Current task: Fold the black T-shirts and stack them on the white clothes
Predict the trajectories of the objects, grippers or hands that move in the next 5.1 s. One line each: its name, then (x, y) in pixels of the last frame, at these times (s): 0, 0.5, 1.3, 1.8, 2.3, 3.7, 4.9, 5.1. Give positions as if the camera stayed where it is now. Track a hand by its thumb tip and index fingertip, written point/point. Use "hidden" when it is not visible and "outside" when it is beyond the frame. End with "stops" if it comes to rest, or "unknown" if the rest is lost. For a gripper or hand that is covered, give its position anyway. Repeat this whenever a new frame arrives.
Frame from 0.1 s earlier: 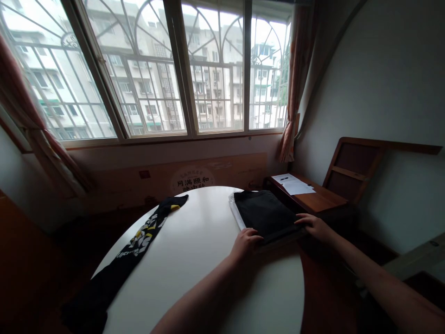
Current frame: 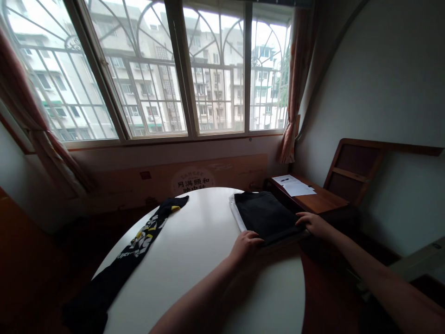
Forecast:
black T-shirt with white and yellow print: (130, 257) (130, 257) (133, 258) (177, 288) (191, 297) (188, 302) (186, 283) (187, 292)
left hand: (258, 246)/(265, 243) (261, 273)/(262, 250) (127, 267)/(125, 264) outside (148, 254)/(154, 246) (160, 252)/(168, 246) (115, 253)/(112, 256) (108, 257)/(110, 257)
right hand: (306, 225)/(296, 225) (263, 214)/(260, 204) (212, 231)/(207, 231) (184, 262)/(183, 257) (175, 278)/(175, 255) (176, 263)/(176, 255) (228, 223)/(231, 225) (221, 224)/(222, 227)

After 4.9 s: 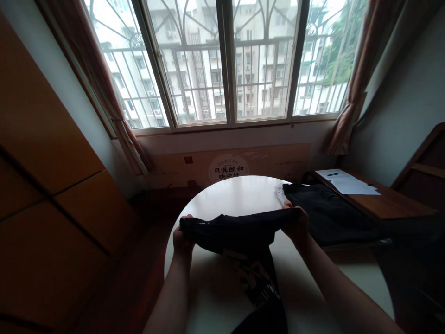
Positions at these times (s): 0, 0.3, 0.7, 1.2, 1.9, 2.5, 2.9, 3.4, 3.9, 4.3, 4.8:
black T-shirt with white and yellow print: (249, 255) (251, 263) (252, 266) (249, 261) (255, 222) (260, 144) hidden (247, 247) (239, 244) stops
left hand: (188, 218)/(186, 220) (185, 220)/(186, 220) (201, 225)/(195, 227) (199, 218)/(192, 215) (200, 154)/(193, 138) (110, 32)/(110, 33) unknown
right hand: (291, 208)/(292, 211) (281, 209)/(281, 211) (245, 237)/(236, 222) (257, 217)/(257, 216) (296, 140)/(299, 123) outside unknown

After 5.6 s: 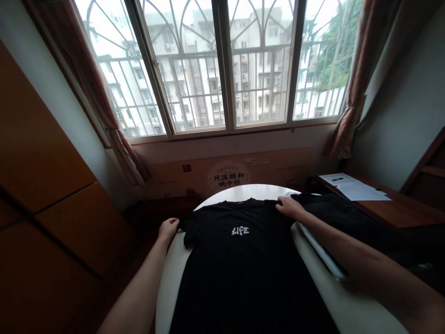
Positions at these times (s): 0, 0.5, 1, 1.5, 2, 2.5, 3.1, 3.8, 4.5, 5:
black T-shirt with white and yellow print: (243, 269) (244, 267) (244, 274) (239, 271) (240, 266) (242, 262) (245, 261) (246, 255) (243, 248) (239, 247)
left hand: (180, 219)/(179, 221) (181, 209)/(179, 211) (187, 222)/(181, 214) (190, 225)/(190, 209) (202, 230)/(206, 212) (193, 240)/(199, 230) (214, 219)/(210, 210) (215, 218)/(209, 210) (260, 221)/(261, 211) unknown
right hand: (277, 205)/(278, 205) (293, 201)/(289, 197) (265, 239)/(256, 222) (210, 211)/(205, 212) (217, 209)/(204, 213) (228, 204)/(222, 206) (277, 196)/(274, 185) (295, 209)/(297, 205) (288, 191)/(287, 192) (274, 200)/(271, 196)

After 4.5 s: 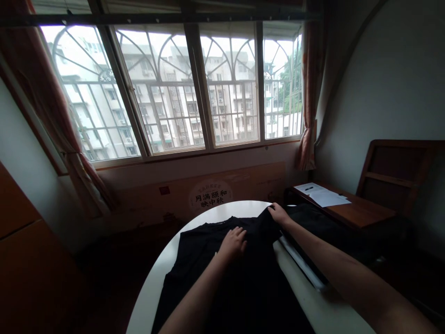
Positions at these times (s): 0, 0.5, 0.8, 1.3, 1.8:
black T-shirt with white and yellow print: (229, 278) (225, 278) (223, 275) (221, 273) (222, 283)
right hand: (268, 207)/(267, 208) (255, 218)/(252, 215) (265, 249)/(255, 233) (273, 245)/(269, 247) (271, 257)/(269, 253)

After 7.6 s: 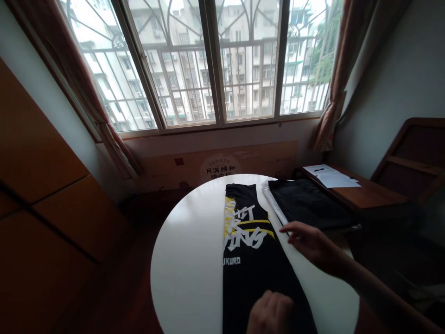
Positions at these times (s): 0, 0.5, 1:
black T-shirt with white and yellow print: (256, 260) (256, 260) (258, 269)
left hand: (286, 312)/(294, 317) (287, 320)/(298, 331) outside/(252, 322)
right hand: (289, 240)/(278, 231) (306, 313)/(286, 291) (310, 323)/(288, 298)

